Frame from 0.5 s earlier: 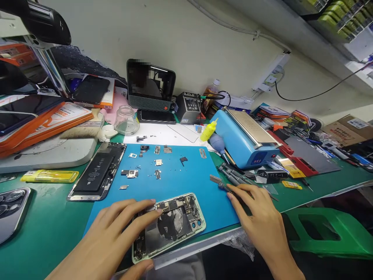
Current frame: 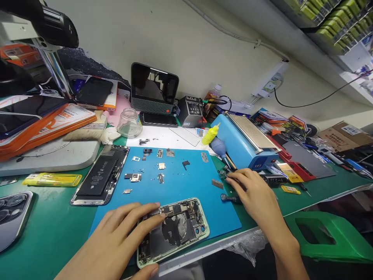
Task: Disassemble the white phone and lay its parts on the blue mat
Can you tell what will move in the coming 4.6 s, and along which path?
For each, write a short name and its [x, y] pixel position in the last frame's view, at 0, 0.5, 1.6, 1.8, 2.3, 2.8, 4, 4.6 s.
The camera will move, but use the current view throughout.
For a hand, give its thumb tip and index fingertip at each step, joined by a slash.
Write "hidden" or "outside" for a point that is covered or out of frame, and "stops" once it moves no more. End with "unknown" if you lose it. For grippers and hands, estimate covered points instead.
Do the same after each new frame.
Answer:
opened white phone chassis: [173, 231] [172, 232] [170, 227] [167, 228] [164, 229] [166, 226] [170, 228] [172, 229]
gray precision screwdriver with striped cap: hidden [235, 186] [196, 189] [183, 194] [176, 194] [168, 200] [209, 200] [208, 188]
left hand: [153, 250]/[163, 211] [154, 249]/[164, 212] [155, 252]/[161, 215] [155, 251]/[164, 213] [163, 252]/[164, 213] [163, 265]/[157, 215] [139, 225]/[147, 226] [136, 227]/[144, 221]
right hand: [229, 176]/[226, 178] [228, 182]/[226, 181] [200, 184]/[208, 163] [180, 196]/[185, 177] [174, 198]/[179, 177] [173, 204]/[167, 181] [209, 197]/[224, 174] [206, 191]/[214, 171]

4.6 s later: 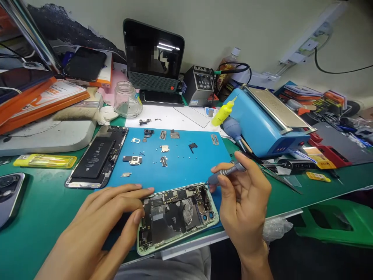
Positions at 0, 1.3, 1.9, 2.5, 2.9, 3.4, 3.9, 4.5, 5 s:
opened white phone chassis: [177, 217] [183, 217] [189, 213] [186, 214] [187, 214] [188, 213] [185, 217] stops
gray precision screwdriver with striped cap: [223, 173] [227, 176] [244, 191] [217, 200] [225, 201] [242, 193] [261, 179] [257, 180] [253, 179]
left hand: [138, 212]/[147, 206] [160, 220]/[170, 211] [191, 194]/[195, 199] [183, 192]/[188, 197] [183, 192]/[190, 194] [199, 201]/[205, 204] [202, 184]/[203, 190] [207, 141]/[205, 133] [204, 143]/[202, 134]
right hand: [219, 177]/[232, 153] [215, 184]/[242, 157] [234, 192]/[264, 169] [208, 199]/[220, 189] [232, 204]/[236, 183] [243, 192]/[265, 170] [277, 173]/[281, 154] [273, 173]/[269, 156] [267, 172]/[266, 155]

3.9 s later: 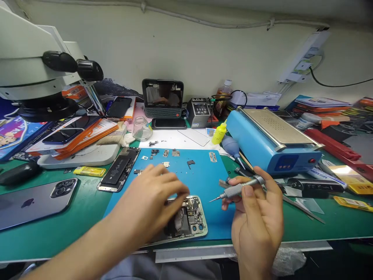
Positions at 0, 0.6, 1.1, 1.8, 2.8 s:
opened white phone chassis: [175, 220] [175, 220] [175, 220] [175, 220] [162, 224]
gray precision screwdriver with striped cap: [236, 190] [234, 191] [232, 191] [225, 186] [217, 181]
left hand: [185, 191]/[188, 198] [203, 158]/[202, 151] [201, 160]/[200, 152] [130, 223]/[136, 197] [150, 263]/[137, 206]
right hand: [246, 184]/[252, 168] [244, 184]/[246, 170] [241, 184]/[244, 169] [224, 190]/[218, 176] [220, 195]/[216, 178]

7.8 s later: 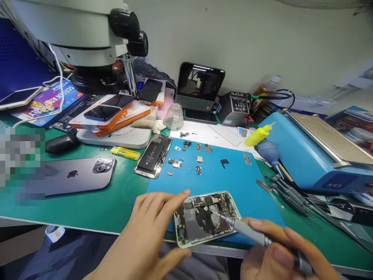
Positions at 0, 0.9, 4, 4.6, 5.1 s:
opened white phone chassis: [206, 218] [233, 221] [224, 223] [223, 222] [221, 222]
silver knurled screwdriver: hidden [266, 226] [249, 232] [238, 212] [229, 206]
left hand: [185, 241]/[189, 192] [217, 205]/[216, 207] [214, 269]/[198, 202] [192, 205]/[194, 211] [192, 207]/[195, 213]

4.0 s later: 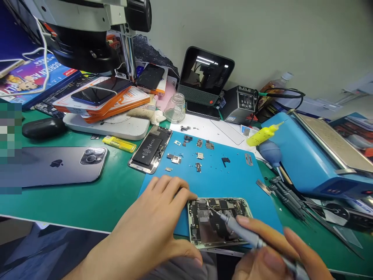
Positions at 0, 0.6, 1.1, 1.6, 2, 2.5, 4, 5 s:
opened white phone chassis: [220, 222] [219, 223] [217, 224] [218, 224] [219, 226] [228, 223] stops
silver knurled screwdriver: [251, 237] [238, 215] [229, 208] [231, 211] [232, 218] [301, 213] [294, 214] [294, 215]
left hand: [208, 272]/[195, 201] [189, 204]/[190, 211] [189, 206]/[191, 213] [191, 207]/[193, 212] [189, 206]/[193, 210] [196, 175]/[189, 172] [182, 169]/[186, 174] [187, 169]/[181, 172]
right hand: [254, 229]/[275, 213] [247, 213]/[251, 192] [241, 203]/[240, 184] [246, 205]/[241, 187] [245, 216]/[243, 195] [330, 210]/[313, 195] [302, 206]/[303, 194] [301, 204]/[301, 193]

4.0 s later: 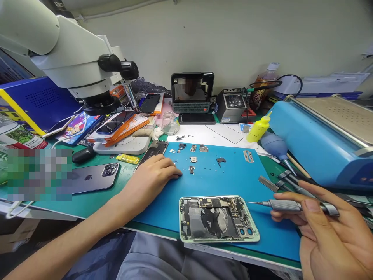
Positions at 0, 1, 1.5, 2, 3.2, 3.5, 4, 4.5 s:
left hand: [174, 172]/[180, 176] [177, 171]/[173, 175] [183, 170]/[180, 171] [182, 170]/[181, 173] [183, 171]/[180, 174] [177, 169]/[181, 174] stops
right hand: [293, 194]/[301, 183] [292, 192]/[299, 182] [298, 193]/[300, 183] [300, 197]/[304, 185] unknown

